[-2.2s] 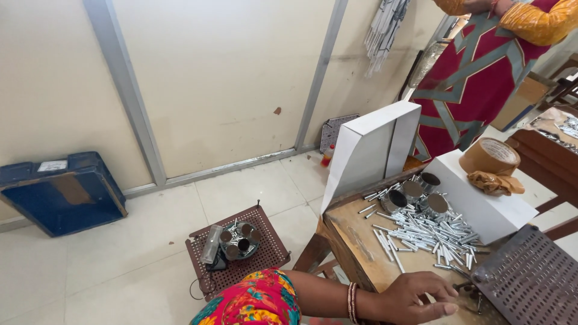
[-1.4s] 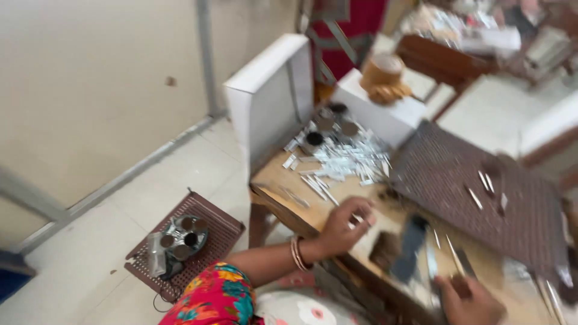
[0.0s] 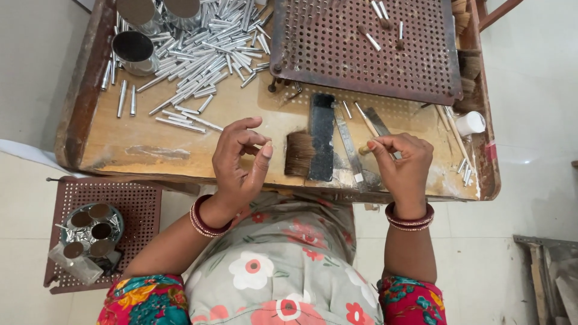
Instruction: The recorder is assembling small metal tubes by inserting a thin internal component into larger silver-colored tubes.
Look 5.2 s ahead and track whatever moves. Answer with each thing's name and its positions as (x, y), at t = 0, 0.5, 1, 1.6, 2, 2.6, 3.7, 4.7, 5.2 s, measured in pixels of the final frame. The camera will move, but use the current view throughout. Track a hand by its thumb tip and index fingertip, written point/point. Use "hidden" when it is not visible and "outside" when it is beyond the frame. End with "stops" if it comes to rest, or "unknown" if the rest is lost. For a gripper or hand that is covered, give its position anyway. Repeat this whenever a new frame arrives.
silver ferrule tube: hidden hidden hidden hidden hidden hidden (327, 178) (322, 173) (314, 166)
small brown bristle tuft: hidden (370, 166) (357, 179) (335, 182) hidden hidden hidden hidden hidden
left hand: (268, 145)/(261, 138) (344, 168)/(343, 151) (350, 174)/(344, 177) (329, 172)/(325, 175) (332, 178)/(329, 180) (251, 91)/(247, 75) (317, 180)/(319, 172) (320, 180)/(318, 172) (314, 173)/(315, 162)
right hand: (370, 141)/(375, 142) (390, 170)/(383, 164) (362, 186)/(364, 171) (334, 190)/(341, 163) (342, 176)/(346, 175) (379, 149)/(378, 149) (336, 177)/(340, 173) (330, 220)/(342, 160) (326, 177)/(330, 169)

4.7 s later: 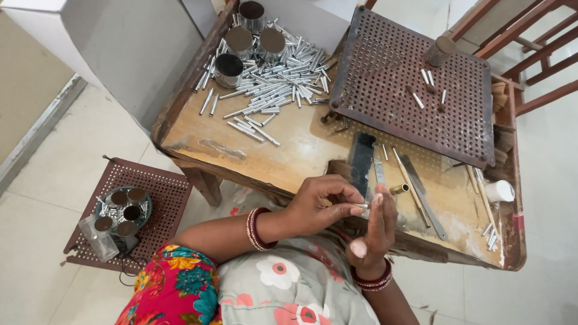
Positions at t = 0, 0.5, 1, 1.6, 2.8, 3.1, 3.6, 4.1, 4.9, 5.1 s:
silver ferrule tube: (360, 206) (350, 199) (334, 166) (339, 169) (367, 222) (365, 223) (358, 226) (357, 234) (370, 242) (371, 249)
thin wooden push stick: (412, 188) (412, 188) (412, 188) (360, 202) (419, 197) stops
small brown bristle tuft: hidden hidden hidden hidden hidden hidden hidden (366, 207) (364, 220) (364, 225)
left hand: (358, 212)/(357, 204) (352, 204)/(355, 195) (335, 173)/(336, 173) (337, 172)/(338, 173) (360, 207)/(361, 209) (359, 207)/(360, 208) (354, 200)/(351, 208) (361, 219)/(359, 220) (368, 225)/(369, 227) (369, 230)/(368, 231)
right hand: (364, 249)/(383, 197) (361, 211)/(367, 205) (415, 201)/(418, 203) (378, 222)/(384, 218) (364, 231)/(369, 219) (361, 227)/(369, 214) (356, 228)/(362, 223) (354, 235)/(363, 236) (363, 237)/(382, 238) (366, 240)/(382, 243)

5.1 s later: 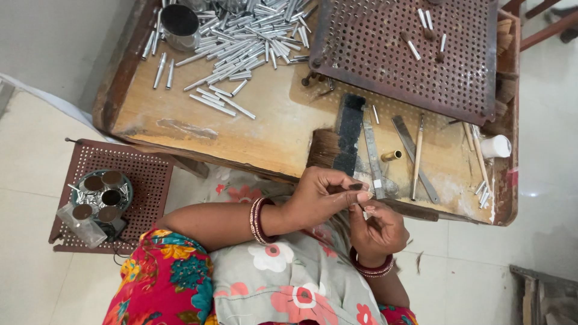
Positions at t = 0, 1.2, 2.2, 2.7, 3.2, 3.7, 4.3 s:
silver ferrule tube: (364, 212) (409, 147) (397, 10) stops
small brown bristle tuft: (356, 187) hidden outside stops
small brown bristle tuft: hidden hidden hidden (326, 154) (352, 170) (414, 153) (401, 149)
left hand: (362, 197)/(360, 197) (349, 190)/(337, 188) (307, 154)/(309, 130) (314, 160)/(313, 151) (349, 169)/(338, 171) (347, 212)/(352, 184) (397, 146)/(421, 110)
right hand: (359, 205)/(375, 207) (419, 152)/(421, 150) (322, 156)/(325, 152) (336, 151)/(342, 152) (352, 173)/(361, 169) (423, 153)/(420, 153) (407, 143)/(407, 143)

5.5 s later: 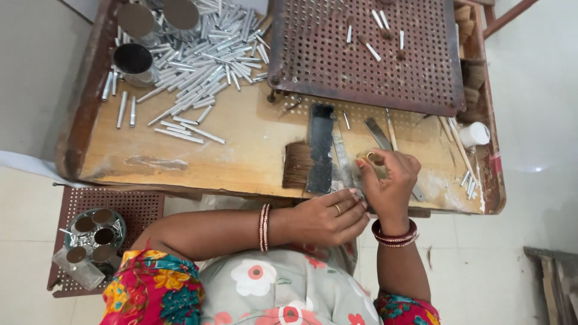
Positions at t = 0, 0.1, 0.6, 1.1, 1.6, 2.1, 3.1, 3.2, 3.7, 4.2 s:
small brass tube cup: (373, 159) (371, 156) (372, 151) (370, 146) (369, 158) (359, 158) (345, 164) stops
left hand: (351, 226)/(357, 210) (355, 222)/(352, 212) (293, 138)/(286, 137) (279, 134)/(275, 132) (284, 149)/(280, 145) (284, 150)/(279, 146) (350, 189)/(345, 190) (349, 191)/(345, 192) (276, 119)/(277, 108) (233, 87)/(230, 73)
right hand: (359, 160)/(367, 152) (358, 159)/(367, 153) (358, 150)/(370, 145) (354, 146)/(364, 140) (354, 157)/(367, 156) (363, 151)/(371, 146) (372, 196)/(369, 186) (363, 203)/(367, 182) (370, 188)/(373, 181) (371, 185)/(376, 181)

